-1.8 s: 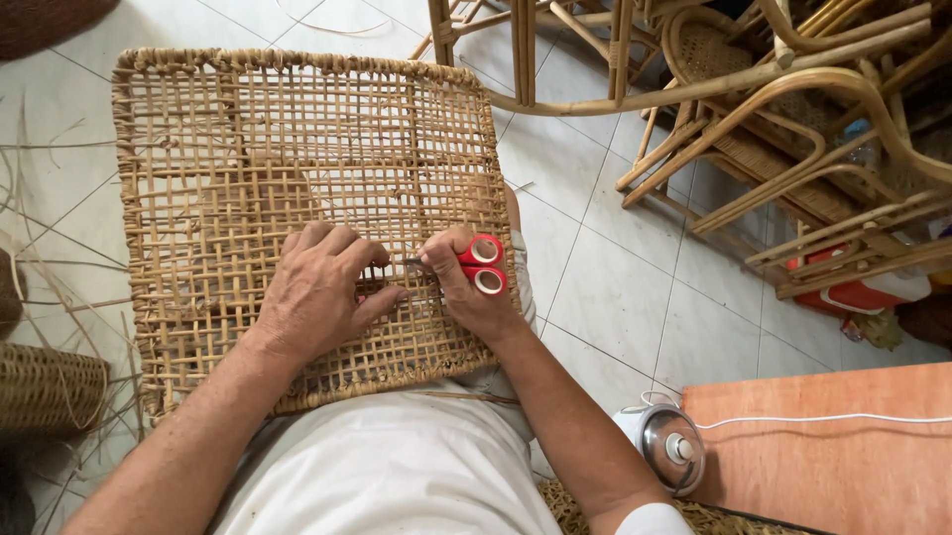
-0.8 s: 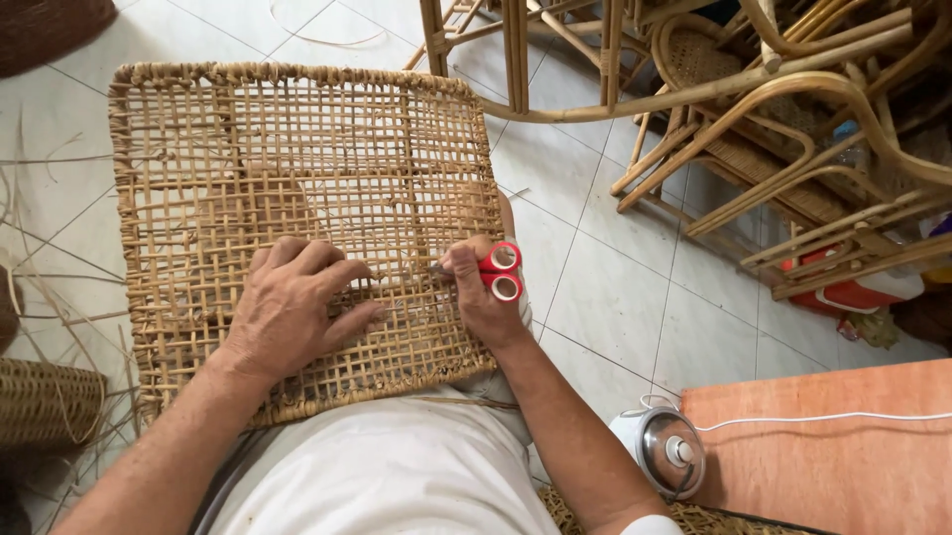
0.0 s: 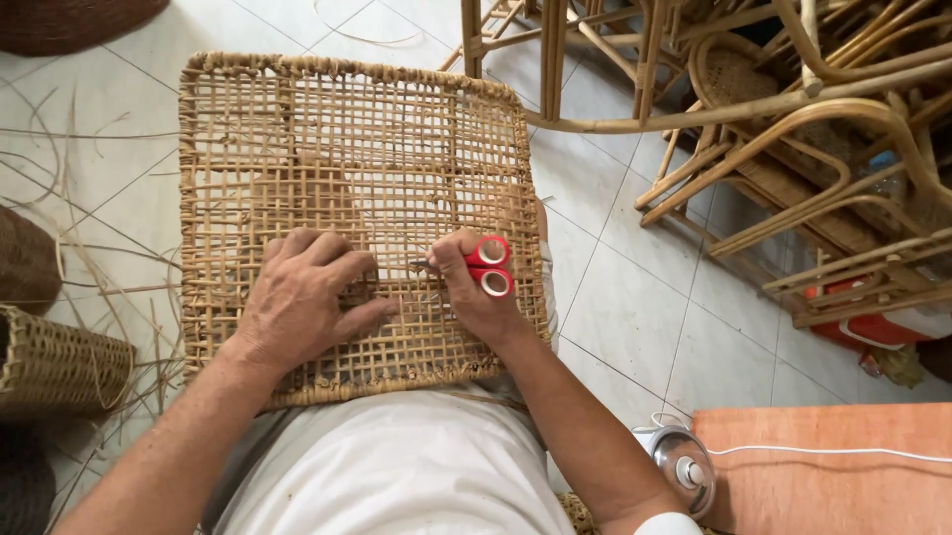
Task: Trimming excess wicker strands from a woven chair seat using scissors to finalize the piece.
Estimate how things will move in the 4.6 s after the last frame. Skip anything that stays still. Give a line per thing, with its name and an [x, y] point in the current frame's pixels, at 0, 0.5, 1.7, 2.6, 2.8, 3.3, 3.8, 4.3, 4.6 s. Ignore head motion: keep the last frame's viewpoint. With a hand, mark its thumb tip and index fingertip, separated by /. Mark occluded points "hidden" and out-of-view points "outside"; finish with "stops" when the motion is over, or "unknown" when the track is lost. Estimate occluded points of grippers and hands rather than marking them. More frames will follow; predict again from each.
red-handled scissors: [469, 266] [452, 272] [443, 266] [421, 271] [434, 261] [386, 263] [380, 265] [373, 258] [337, 263]
left hand: [395, 303]/[372, 267] [396, 302]/[381, 280] [357, 306]/[332, 271] [356, 299]/[331, 276] [345, 305]/[317, 274] [336, 301]/[306, 272] [333, 299]/[306, 276] [298, 304]/[256, 269] [296, 300]/[259, 267]
right hand: [438, 242]/[436, 266] [415, 250]/[416, 274] [423, 243]/[404, 267] [384, 253]/[382, 278] [403, 238]/[394, 268] [346, 249]/[348, 265] [340, 254]/[345, 271] [320, 249]/[323, 267] [282, 254]/[293, 268]

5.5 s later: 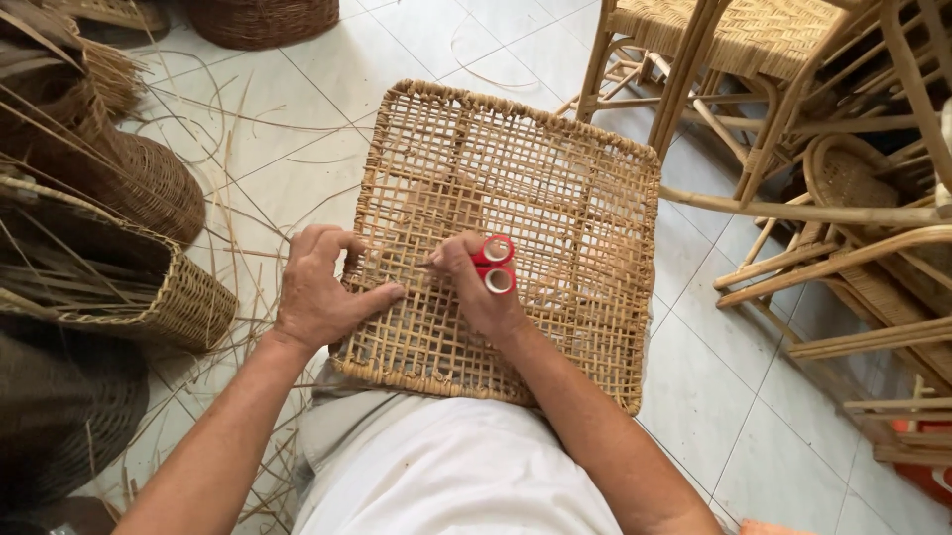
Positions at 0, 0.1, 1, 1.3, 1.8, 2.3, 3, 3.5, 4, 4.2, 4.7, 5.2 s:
red-handled scissors: [478, 263] [481, 263] [481, 268] [511, 270] [470, 271] [474, 274] [496, 281] [527, 281] [689, 349] [673, 340] [649, 335] [654, 336]
square woven wicker chair seat: [501, 248] [500, 248] [504, 255] [506, 254] [505, 251] [504, 256] [496, 260] [492, 267] [478, 257] [465, 253] [456, 257] [460, 261]
left hand: [399, 290]/[361, 255] [398, 289]/[359, 254] [400, 290]/[363, 252] [409, 287]/[399, 259] [422, 283]/[409, 259] [422, 286]/[406, 268] [438, 292]/[442, 272] [439, 295]/[440, 279] [523, 317]/[523, 300] [550, 326]/[549, 308] [573, 325]/[556, 305] [565, 333]/[551, 308]
right hand: [441, 246]/[430, 267] [452, 242]/[433, 264] [443, 249]/[432, 268] [480, 248]/[465, 264] [432, 253]/[441, 271] [440, 255]/[446, 278] [468, 259]/[476, 286] [510, 260]/[501, 276] [698, 323]/[651, 327] [678, 314]/[634, 320] [648, 305]/[615, 317] [652, 308]/[616, 325]

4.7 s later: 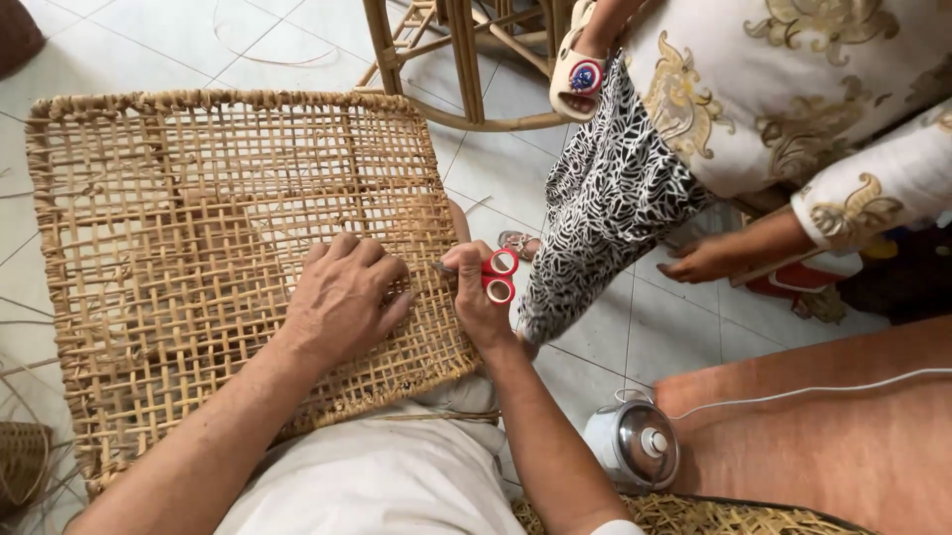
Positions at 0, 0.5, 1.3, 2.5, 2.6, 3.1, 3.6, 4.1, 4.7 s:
red-handled scissors: [482, 273] [488, 272] [434, 269] [395, 268] [396, 269] [424, 257] [360, 275] [353, 277] [326, 271]
square woven wicker chair seat: [256, 269] [262, 272] [280, 260] [291, 256] [291, 255] [296, 258] [307, 258] [303, 257] [310, 252]
left hand: [410, 291]/[392, 277] [403, 303]/[386, 282] [378, 300]/[348, 284] [332, 303]/[307, 282] [332, 302]/[306, 285] [329, 312]/[299, 287] [306, 316]/[276, 289] [303, 313]/[275, 293] [253, 320]/[221, 294]
right hand: [468, 247]/[448, 268] [475, 248]/[453, 275] [409, 249]/[400, 273] [360, 253]/[360, 275] [360, 253]/[361, 276] [396, 233]/[382, 264] [320, 263]/[322, 281] [309, 266]/[316, 286] [274, 268]/[280, 285]

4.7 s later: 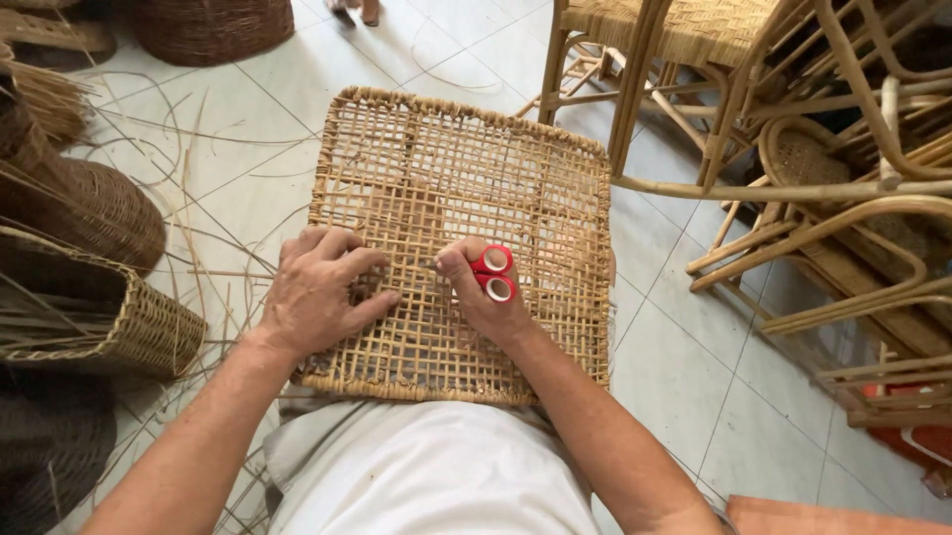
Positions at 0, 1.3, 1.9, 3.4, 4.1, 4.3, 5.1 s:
red-handled scissors: [479, 270] [437, 260] [471, 267] [578, 398] [636, 316] [629, 298] [618, 302]
square woven wicker chair seat: [458, 248] [465, 243] [469, 248] [461, 247] [453, 252] [446, 250] [437, 253]
left hand: [401, 294]/[381, 264] [375, 292]/[351, 259] [374, 294]/[339, 255] outside [508, 306]/[503, 275] [517, 294]/[509, 273] [533, 289]/[519, 282]
right hand: [439, 256]/[436, 271] [396, 245]/[397, 262] [437, 244]/[426, 266] [572, 380]/[529, 377] [630, 287]/[599, 298] [627, 271]/[594, 288] [610, 270]/[586, 293]

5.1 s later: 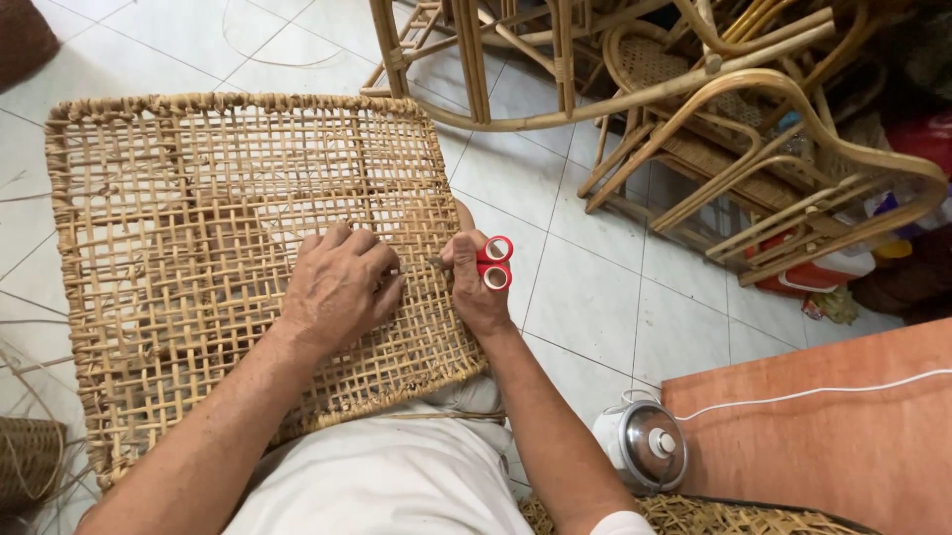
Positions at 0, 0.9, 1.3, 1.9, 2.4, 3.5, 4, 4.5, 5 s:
red-handled scissors: [478, 263] [481, 255] [449, 256] [446, 265] [417, 257] [384, 265] [341, 263] [332, 266] [344, 266]
square woven wicker chair seat: [265, 269] [267, 265] [261, 264] [265, 273] [282, 262] [298, 259] stops
left hand: [397, 274]/[383, 270] [359, 289]/[340, 260] [357, 283]/[342, 266] [358, 293]/[341, 279] [328, 294]/[306, 273] [274, 306]/[235, 287] [274, 301]/[249, 285] [273, 301]/[245, 288] [268, 307]/[238, 287]
right hand: [459, 234]/[446, 263] [471, 226]/[449, 258] [422, 234]/[414, 261] [422, 242]/[417, 273] [388, 238]/[383, 265] [352, 247]/[349, 274] [299, 249]/[304, 271] [286, 256]/[294, 277] [304, 250]/[305, 273]

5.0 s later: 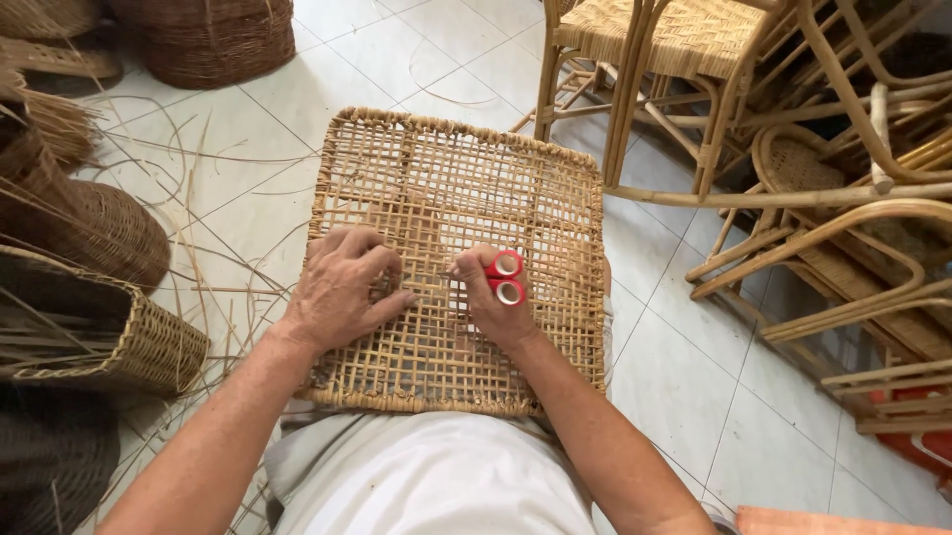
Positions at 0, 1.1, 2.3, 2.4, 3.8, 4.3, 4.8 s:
red-handled scissors: [491, 276] [448, 263] [415, 264] [414, 264] [538, 313] [506, 292] [540, 292]
left hand: [413, 293]/[394, 269] [383, 296]/[361, 265] [376, 292]/[346, 261] [375, 292]/[345, 261] [449, 308]/[442, 279] [449, 308]/[441, 286] [453, 320]/[441, 279]
right hand: [463, 253]/[456, 273] [412, 245]/[415, 268] [373, 247]/[386, 270] [375, 247]/[386, 269] [504, 292]/[500, 311] [476, 271]/[479, 294] [511, 268]/[504, 288]

